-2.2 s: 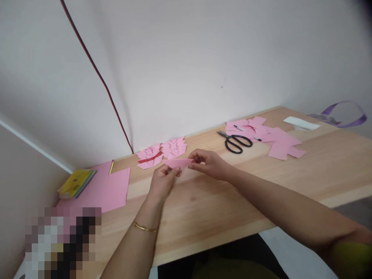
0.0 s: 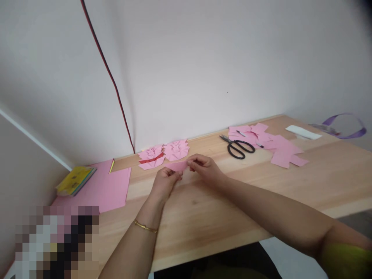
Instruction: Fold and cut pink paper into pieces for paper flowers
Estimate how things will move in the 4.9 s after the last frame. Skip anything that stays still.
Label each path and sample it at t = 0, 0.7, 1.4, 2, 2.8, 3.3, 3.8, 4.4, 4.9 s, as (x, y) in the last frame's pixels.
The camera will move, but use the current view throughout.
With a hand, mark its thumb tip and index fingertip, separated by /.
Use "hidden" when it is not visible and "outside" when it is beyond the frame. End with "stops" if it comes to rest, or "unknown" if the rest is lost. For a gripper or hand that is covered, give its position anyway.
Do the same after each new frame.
left hand: (185, 172)/(183, 168) (174, 165)/(172, 169) (179, 167)/(177, 168) (183, 170)/(181, 169) (176, 164)/(177, 165) (183, 168)/(184, 169) (182, 169)/(184, 168) (174, 165)/(173, 168) (173, 163)/(174, 168)
right hand: (189, 164)/(188, 166) (186, 173)/(187, 175) (185, 172)/(187, 174) (186, 170)/(186, 170) (188, 165)/(184, 164) (186, 170)/(185, 170) (187, 170)/(186, 170) (192, 164)/(193, 166) (188, 166)/(188, 166)

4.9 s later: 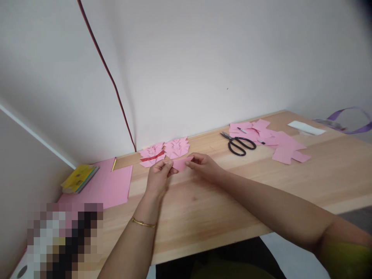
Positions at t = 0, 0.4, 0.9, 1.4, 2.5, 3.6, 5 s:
left hand: (172, 161)/(173, 165) (168, 158)/(173, 163) (184, 169)/(183, 167) (181, 167)/(180, 169) (167, 160)/(167, 163) unknown
right hand: (187, 163)/(187, 163) (188, 160)/(192, 165) (185, 169)/(184, 168) (190, 159)/(193, 162) (186, 169)/(182, 169) (188, 161)/(187, 164) (192, 154)/(194, 158)

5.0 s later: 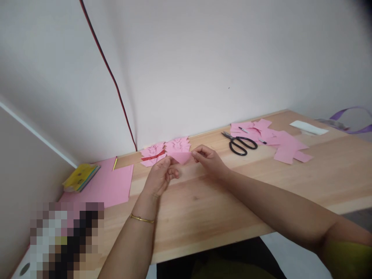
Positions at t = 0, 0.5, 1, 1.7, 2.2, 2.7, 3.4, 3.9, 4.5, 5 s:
left hand: (173, 161)/(176, 162) (184, 167)/(183, 167) (182, 166)/(180, 165) (183, 169)/(183, 168) (182, 169)/(180, 171) (183, 169)/(182, 168) (183, 169)/(179, 173) (178, 163)/(175, 167) (176, 162)/(178, 164) (176, 162)/(175, 162)
right hand: (193, 154)/(195, 157) (187, 165)/(188, 165) (189, 159)/(188, 157) (186, 168)/(189, 169) (188, 162)/(189, 164) (187, 166)/(186, 164) (191, 158)/(193, 160) (188, 164)/(187, 161) (186, 169)/(183, 165) (190, 160)/(190, 159)

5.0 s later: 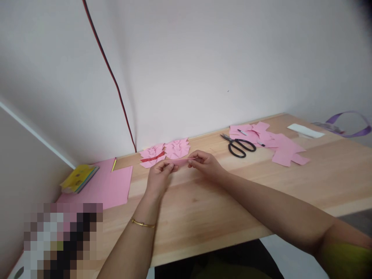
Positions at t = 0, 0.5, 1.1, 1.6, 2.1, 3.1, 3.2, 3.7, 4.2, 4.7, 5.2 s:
folded pink paper triangle: (180, 162) (183, 167) (181, 162) (183, 168) (179, 166) (189, 175) (191, 173) (188, 174) (189, 175) (183, 164) (188, 174)
left hand: (175, 164)/(175, 164) (181, 169)/(185, 167) (165, 162)/(166, 162) (180, 166)/(181, 169) (171, 162)/(170, 168) (192, 191)/(195, 185) (194, 195)/(196, 185) (196, 201)/(194, 185) (191, 185)/(188, 170) (183, 170)/(182, 172) (185, 178)/(184, 183)
right hand: (189, 162)/(189, 161) (186, 167)/(186, 168) (190, 160)/(191, 161) (185, 168)/(185, 170) (189, 162)/(191, 165) (195, 171)/(195, 172) (198, 166)/(199, 168) (195, 172)/(197, 168) (196, 173)/(199, 170) (189, 168)/(190, 164) (188, 167)/(193, 173)

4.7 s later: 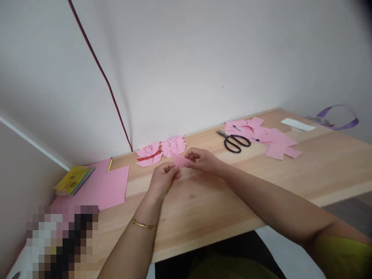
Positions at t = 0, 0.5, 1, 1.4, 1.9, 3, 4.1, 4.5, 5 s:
folded pink paper triangle: (180, 161) (185, 171) (180, 160) (178, 162) (176, 161) (180, 161) (179, 168) stops
left hand: (180, 167)/(179, 170) (182, 176)/(181, 180) (179, 167)/(178, 170) (179, 166)/(178, 166) (178, 167)/(177, 164) (175, 165)/(174, 160) (177, 170)/(175, 162) (175, 166)/(175, 161) (177, 169)/(176, 162)
right hand: (186, 165)/(187, 161) (184, 164)/(190, 170) (186, 163)/(185, 162) (185, 165)/(184, 165) (185, 163)/(183, 162) (185, 163)/(184, 160) (185, 163)/(182, 163) stops

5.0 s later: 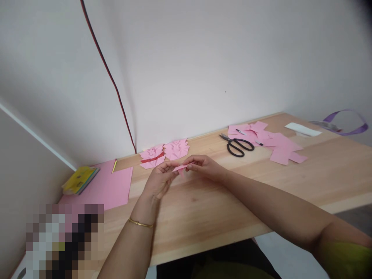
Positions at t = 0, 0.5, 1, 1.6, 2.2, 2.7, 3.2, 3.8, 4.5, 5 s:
left hand: (180, 172)/(178, 165) (180, 170)/(179, 167) (168, 162)/(176, 160) (180, 166)/(179, 164) (180, 165)/(178, 160) (179, 164)/(182, 163) (183, 168)/(187, 165) (185, 170)/(189, 171) (188, 172)/(187, 171) (189, 172)/(187, 173)
right hand: (188, 168)/(184, 167) (186, 174)/(185, 172) (185, 172)/(185, 174) (186, 165)/(188, 168) (183, 176)/(184, 175) (184, 167)/(189, 169) (185, 167)/(189, 171) (186, 169)/(186, 164) (187, 165)/(190, 170) (187, 164)/(188, 168)

